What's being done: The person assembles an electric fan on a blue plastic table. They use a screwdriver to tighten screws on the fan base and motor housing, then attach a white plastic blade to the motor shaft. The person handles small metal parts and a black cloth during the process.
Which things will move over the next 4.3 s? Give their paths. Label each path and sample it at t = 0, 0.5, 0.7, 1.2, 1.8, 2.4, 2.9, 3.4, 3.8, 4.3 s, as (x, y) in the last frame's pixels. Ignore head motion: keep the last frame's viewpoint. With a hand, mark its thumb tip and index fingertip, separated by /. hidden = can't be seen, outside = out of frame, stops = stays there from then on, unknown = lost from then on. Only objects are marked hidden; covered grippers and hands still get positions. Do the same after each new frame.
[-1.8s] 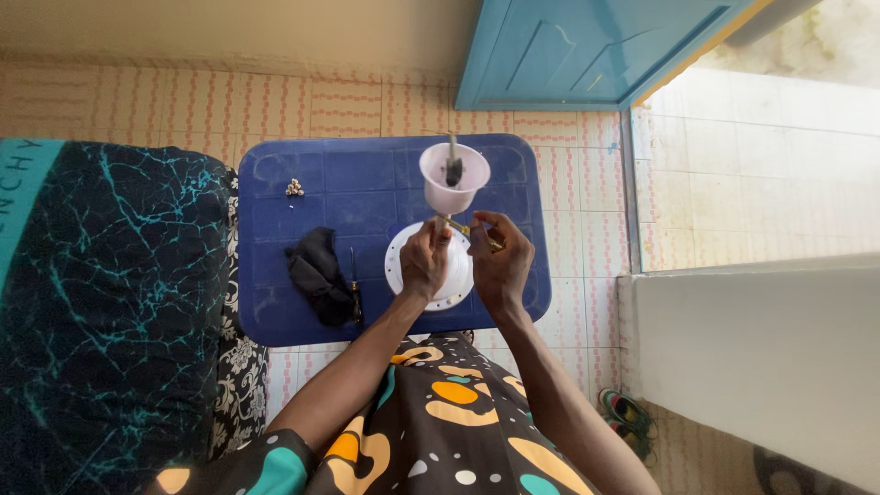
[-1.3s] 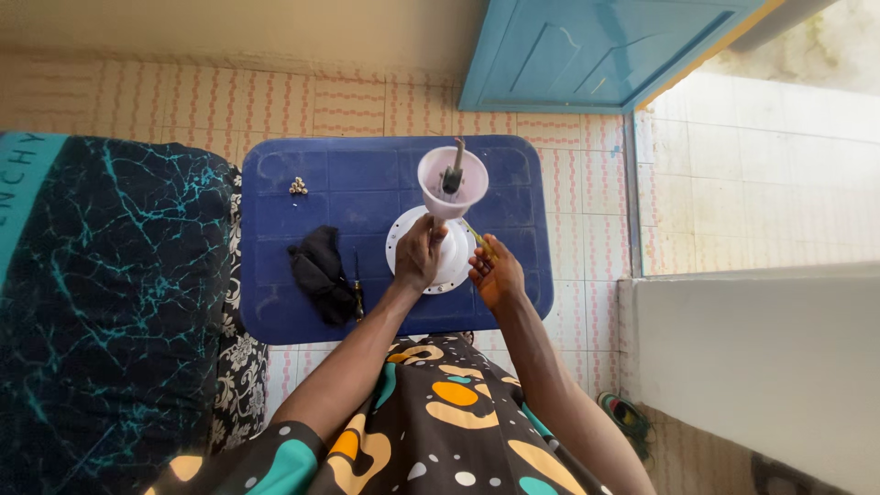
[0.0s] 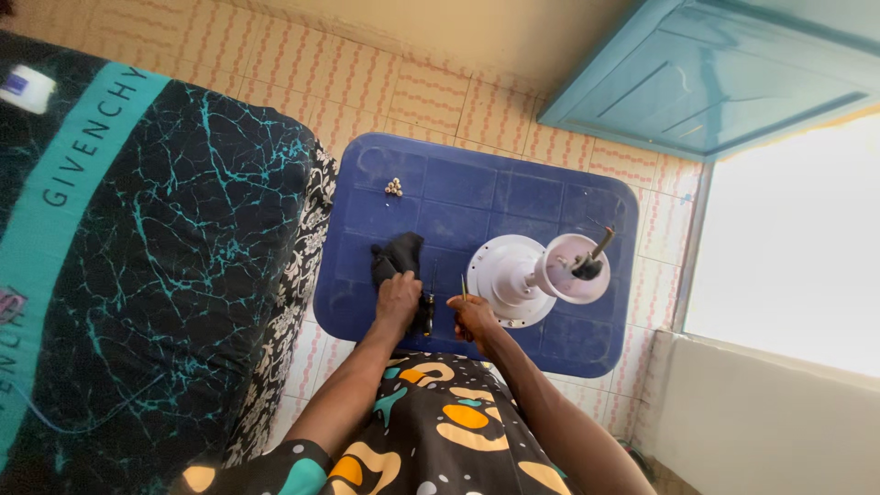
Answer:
small yellow screwdriver: (465, 289) (441, 255) (424, 248) (432, 237) (424, 212) (418, 191) (416, 187) (422, 201) (435, 236) (482, 294)
left hand: (418, 287)/(416, 291) (412, 265)/(409, 264) (411, 261)/(409, 258) (394, 241)/(393, 241) (398, 214)/(400, 205) (399, 208)/(396, 200) (398, 212)/(397, 190) (397, 214)/(396, 202) (423, 241)/(424, 234) (465, 281)/(463, 265)
right hand: (452, 300)/(451, 307) (424, 264)/(425, 265) (416, 255)/(417, 267) (418, 248)/(420, 252) (408, 222)/(407, 227) (408, 194)/(414, 197) (405, 192)/(411, 195) (409, 209)/(415, 209) (428, 242)/(431, 243) (473, 295)/(476, 291)

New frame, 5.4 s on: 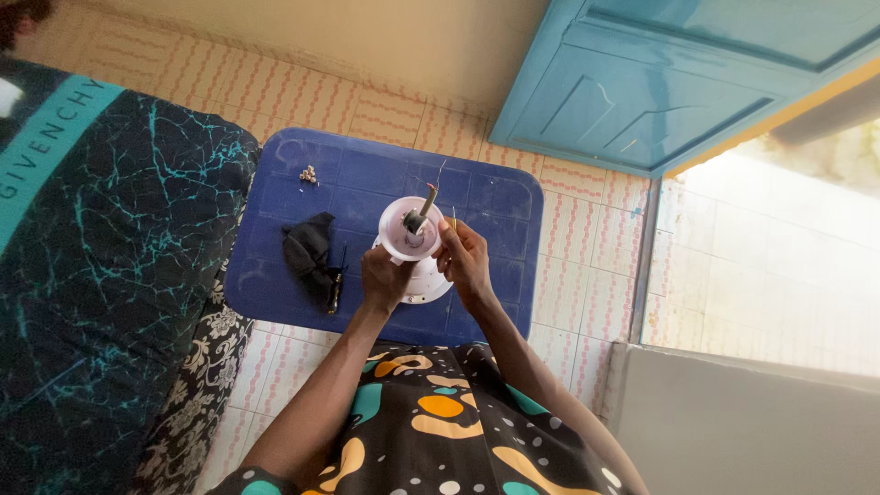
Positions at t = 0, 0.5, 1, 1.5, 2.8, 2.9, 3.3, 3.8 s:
white fan motor housing with rod: (419, 269) (419, 271) (419, 271) (427, 274) (430, 263) (432, 263) (441, 259) (442, 261)
white plastic canopy cup: (411, 228) (411, 227) (433, 236) stops
small yellow screwdriver: (455, 224) (454, 224) (459, 233) (474, 235) (471, 217) (474, 218) (491, 229) (489, 230)
left hand: (425, 248)/(415, 244) (378, 233)/(398, 222) (395, 235)/(388, 209) (432, 227)/(423, 200) (436, 232)/(423, 223) (441, 232)/(430, 227) (441, 215)/(443, 211) (457, 219)/(452, 199)
right hand: (446, 222)/(432, 237) (442, 225)/(434, 234) (440, 231)/(438, 232) (456, 237)/(455, 233) (452, 217)/(443, 217) (456, 218)/(448, 216) (466, 225)/(465, 222) (468, 224)/(465, 224)

